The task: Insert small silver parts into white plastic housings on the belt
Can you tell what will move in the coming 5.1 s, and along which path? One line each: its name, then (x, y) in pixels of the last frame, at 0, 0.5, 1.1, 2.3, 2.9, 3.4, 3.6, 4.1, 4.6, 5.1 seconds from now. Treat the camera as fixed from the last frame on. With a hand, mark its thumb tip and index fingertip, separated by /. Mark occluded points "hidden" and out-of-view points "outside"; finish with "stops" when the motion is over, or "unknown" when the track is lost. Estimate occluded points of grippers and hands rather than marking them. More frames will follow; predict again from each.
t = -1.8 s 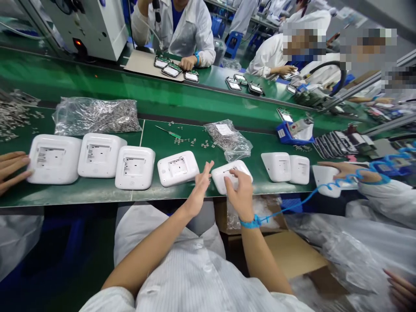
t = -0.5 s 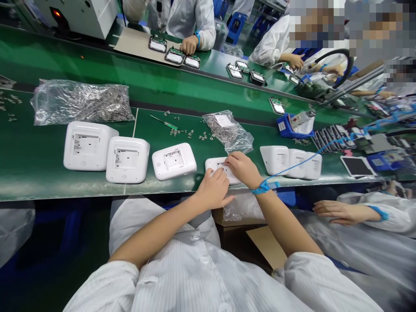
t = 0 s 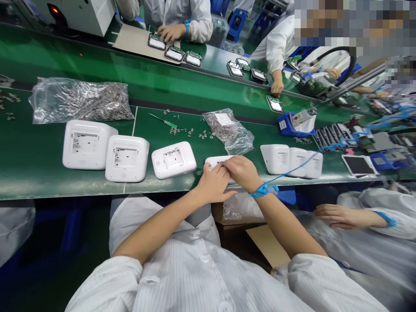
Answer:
white plastic housing: (87, 145) (87, 145) (87, 145) (87, 145) (87, 145) (18, 139) outside outside stops
white plastic housing: (127, 159) (127, 159) (127, 159) (127, 159) (127, 159) (65, 159) (33, 153) stops
white plastic housing: (174, 160) (174, 160) (174, 160) (186, 153) (161, 165) (111, 164) (87, 159) stops
white plastic housing: (222, 170) (223, 170) (226, 171) (214, 180) (199, 165) (156, 164) (136, 156) (131, 156) stops
white plastic housing: (276, 159) (276, 159) (276, 159) (276, 159) (276, 159) (274, 159) (275, 157) (229, 173) (194, 172) (186, 168)
left hand: (236, 191)/(228, 175) (236, 193)/(226, 180) (236, 192)/(225, 181) (202, 172)/(195, 155) (184, 166)/(172, 151) (140, 165)/(120, 156) (122, 157)/(97, 148) (204, 195)/(204, 180) (193, 194)/(193, 178) (190, 191)/(192, 177)
right hand: (226, 164)/(225, 169) (231, 162)/(228, 163) (242, 159)/(240, 158) (240, 161)/(240, 162) (237, 163)/(239, 163) (261, 158)/(284, 157) (261, 160)/(280, 157) (208, 171)/(209, 168) (208, 133)/(210, 132) (207, 148)/(203, 149)

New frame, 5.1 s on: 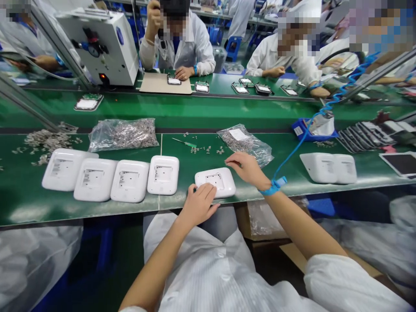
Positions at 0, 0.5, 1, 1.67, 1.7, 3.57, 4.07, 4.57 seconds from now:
white plastic housing: (130, 181) (130, 181) (130, 181) (130, 181) (130, 181) (130, 181) (130, 181) (120, 179)
white plastic housing: (163, 175) (163, 175) (163, 175) (163, 175) (163, 175) (163, 175) (163, 175) (151, 176)
white plastic housing: (215, 183) (212, 183) (211, 183) (212, 183) (212, 183) (211, 184) (199, 182) (182, 180)
left hand: (217, 204)/(217, 190) (218, 203)/(218, 189) (218, 201)/(218, 189) (218, 199)/(218, 191) (218, 199)/(218, 191) (216, 206)/(209, 187) (221, 201)/(202, 183) (204, 191)/(183, 177)
right hand: (227, 162)/(224, 163) (214, 175)/(214, 177) (215, 175)/(214, 175) (219, 173)/(222, 173) (217, 174)/(220, 174) unknown

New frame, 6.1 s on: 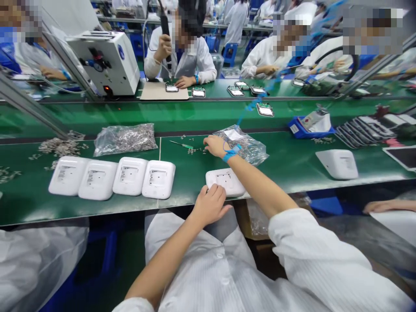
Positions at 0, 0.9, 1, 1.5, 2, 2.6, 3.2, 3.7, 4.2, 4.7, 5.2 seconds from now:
white plastic housing: (226, 183) (214, 178) (213, 178) (215, 181) (216, 181) (215, 182) (214, 183) (198, 180) (188, 178) stops
white plastic housing: (338, 164) (338, 164) (338, 164) (338, 164) (338, 164) (338, 164) (274, 169) (263, 177) (244, 180) (244, 182) (228, 181)
left hand: (230, 207)/(224, 193) (214, 191)/(219, 186) (214, 189)/(219, 183) (224, 189)/(217, 185) (229, 196)/(218, 189) (229, 198)/(219, 185) (225, 197)/(216, 190) (215, 196)/(204, 186) (220, 191)/(208, 179) (260, 205)/(248, 190) (244, 196)/(232, 181)
right hand: (208, 149)/(206, 148) (221, 187)/(217, 186) (222, 185)/(216, 186) (217, 171)/(216, 174) (217, 171)/(217, 174) (219, 174)/(218, 178) (264, 168)/(269, 166) (249, 177)/(258, 170) (211, 152)/(210, 154) (218, 155)/(215, 157) (233, 173)/(232, 175)

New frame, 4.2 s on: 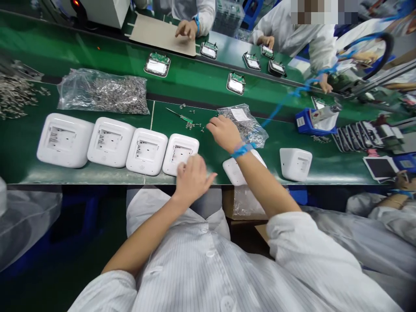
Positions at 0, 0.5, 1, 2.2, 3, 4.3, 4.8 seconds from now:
white plastic housing: (244, 167) (240, 169) (225, 166) stops
left hand: (215, 175)/(203, 160) (251, 193)/(242, 176) (239, 183)/(228, 165) (243, 185)/(228, 165) (238, 186)/(229, 172) (240, 185)/(233, 168) (240, 186)/(228, 171)
right hand: (212, 130)/(210, 132) (219, 135)/(214, 137) (232, 158)/(229, 160) (231, 157)/(231, 158) (253, 159)/(253, 161) (245, 160)/(246, 162) (245, 160)/(245, 162)

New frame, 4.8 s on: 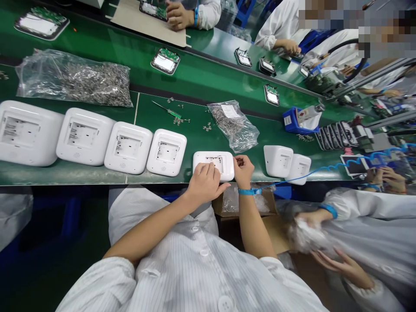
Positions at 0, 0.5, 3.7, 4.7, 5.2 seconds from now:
white plastic housing: (214, 166) (213, 165) (156, 155) (122, 147) (122, 147)
white plastic housing: (278, 161) (278, 161) hidden hidden (202, 166)
left hand: (227, 184)/(216, 169) (229, 181)/(216, 163) (158, 146)/(155, 151) (146, 143)/(143, 147) (206, 174)/(205, 175)

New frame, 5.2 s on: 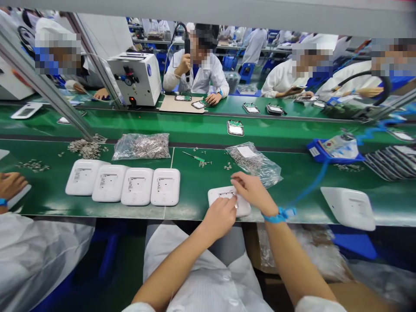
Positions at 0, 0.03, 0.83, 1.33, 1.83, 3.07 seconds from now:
white plastic housing: (228, 201) (228, 201) (215, 204) stops
left hand: (234, 210)/(233, 211) (232, 209)/(231, 211) (232, 222)/(218, 210) (233, 224)/(218, 208) (233, 223)/(219, 209) (231, 223)/(220, 211)
right hand: (233, 180)/(230, 180) (230, 176)/(228, 176) (215, 185)/(214, 186) (215, 194)/(215, 196) (216, 193)/(217, 195) (225, 192)/(222, 195)

